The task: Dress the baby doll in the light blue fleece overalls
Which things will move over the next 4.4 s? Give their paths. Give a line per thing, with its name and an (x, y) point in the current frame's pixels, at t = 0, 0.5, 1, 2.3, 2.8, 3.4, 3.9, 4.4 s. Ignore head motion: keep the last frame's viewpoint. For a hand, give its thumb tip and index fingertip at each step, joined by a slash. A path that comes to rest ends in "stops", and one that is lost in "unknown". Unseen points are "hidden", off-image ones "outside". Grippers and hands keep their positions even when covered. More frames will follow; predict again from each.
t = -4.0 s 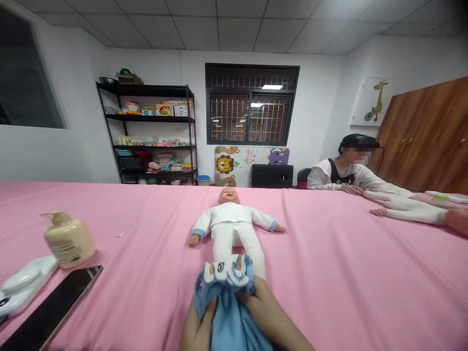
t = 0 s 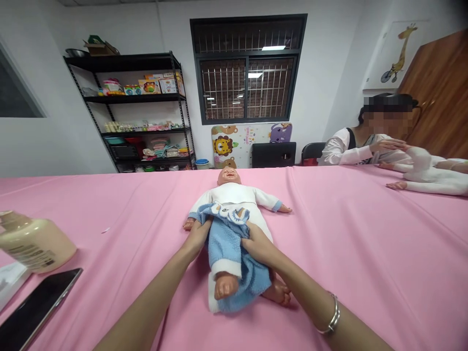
light blue fleece overalls: (234, 253) (229, 260) (230, 257) (218, 281) (226, 283) (226, 273) (233, 272) (227, 257)
baby doll in white top with blue cuffs: (234, 216) (231, 218) (230, 220) (231, 217) (229, 219) (228, 221) (227, 224) (229, 218)
left hand: (214, 213)/(216, 212) (215, 219)/(217, 216) (211, 226)/(207, 205) (223, 257)/(227, 255) (233, 257)/(245, 260) (236, 235)/(236, 230) (245, 235)/(249, 224) (240, 216)/(242, 211)
right hand: (239, 237)/(227, 223) (228, 250)/(226, 239) (252, 206)/(243, 214) (268, 201)/(248, 219) unknown

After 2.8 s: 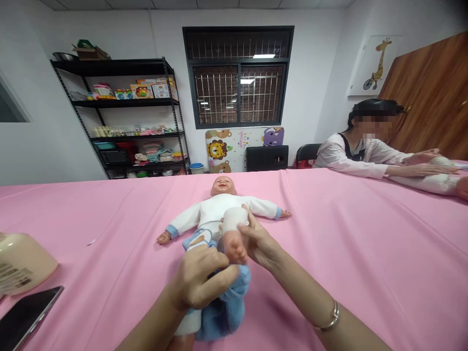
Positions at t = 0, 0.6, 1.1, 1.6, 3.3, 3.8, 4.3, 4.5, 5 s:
light blue fleece overalls: (219, 297) (220, 285) (228, 283) (222, 267) (231, 247) (231, 252) (227, 261) stops
left hand: (226, 269)/(238, 272) (230, 243)/(231, 238) (240, 242)/(244, 230) (234, 223)/(236, 218) (240, 243)/(246, 247) (236, 235)/(239, 231) (233, 231)/(241, 223) (231, 229)/(241, 222) (229, 227)/(239, 220)

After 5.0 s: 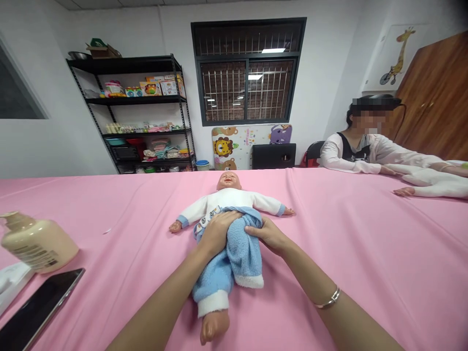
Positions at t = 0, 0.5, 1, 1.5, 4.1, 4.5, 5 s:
baby doll in white top with blue cuffs: (230, 219) (230, 221) (229, 220) (232, 223) (231, 225) (233, 230) (232, 232)
left hand: (235, 221)/(244, 215) (232, 234)/(249, 220) (212, 206)/(208, 221) (222, 209)/(220, 205) unknown
right hand: (244, 228)/(239, 221) (250, 219)/(251, 223) (253, 220)/(250, 207) (241, 229)/(242, 229) (255, 217)/(248, 216) (258, 213)/(255, 215) (257, 213)/(253, 214)

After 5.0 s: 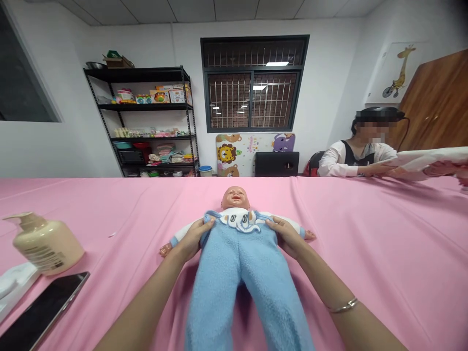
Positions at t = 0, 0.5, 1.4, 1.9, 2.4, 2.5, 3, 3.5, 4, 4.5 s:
light blue fleece overalls: (241, 268) (244, 271) (245, 272) (243, 278) (239, 284) (236, 280) (241, 269) (242, 272) (250, 274) (245, 271)
left hand: (218, 222)/(221, 221) (206, 215)/(201, 212) (217, 227)/(206, 215) unknown
right hand: (265, 221)/(260, 222) (266, 224)/(266, 224) (264, 225)/(266, 227) (175, 245)/(176, 235) (189, 200)/(189, 193) (196, 194)/(199, 186) (198, 221)/(202, 216) unknown

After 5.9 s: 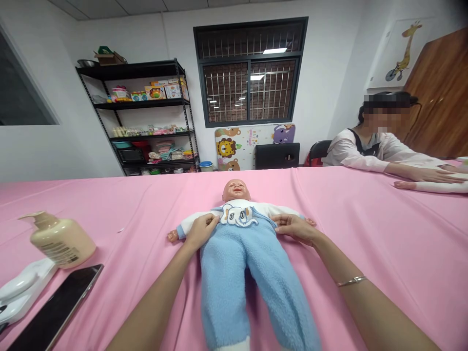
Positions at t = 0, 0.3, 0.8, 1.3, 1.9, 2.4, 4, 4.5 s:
light blue fleece overalls: (244, 261) (245, 261) (251, 262) (255, 260) (254, 262) (251, 263) (251, 261) (248, 257)
left hand: (220, 217)/(214, 227) (220, 215)/(217, 225) (243, 210)/(247, 207) (269, 221)/(270, 221) (266, 216)/(265, 200) (266, 216)/(265, 213) (267, 223)/(267, 215) (269, 219)/(271, 207)
right hand: (276, 231)/(269, 222) (270, 218)/(274, 216) (272, 222)/(280, 219) (275, 216)/(279, 209) (288, 224)/(296, 217) (292, 201)/(320, 189) (269, 202)/(271, 210) (257, 189)/(256, 191)

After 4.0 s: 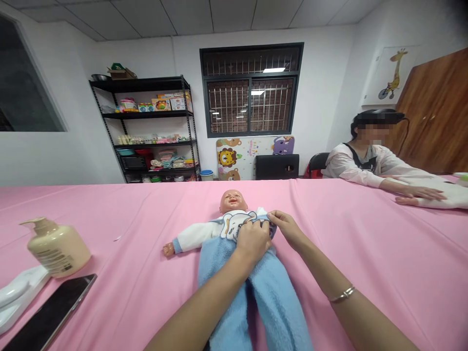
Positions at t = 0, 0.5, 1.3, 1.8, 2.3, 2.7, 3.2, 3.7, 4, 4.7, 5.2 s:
left hand: (265, 235)/(265, 226) (266, 231)/(269, 219) (249, 215)/(244, 204) (221, 218)/(223, 225) (223, 226)/(217, 236) (218, 227)/(218, 223) (223, 233)/(218, 236) (224, 229)/(226, 226) (223, 222)/(220, 223) (220, 233)/(221, 229) (203, 230)/(213, 219)
right hand: (267, 214)/(269, 221) (256, 199)/(255, 202) (266, 229)/(269, 214) (281, 216)/(273, 219) unknown

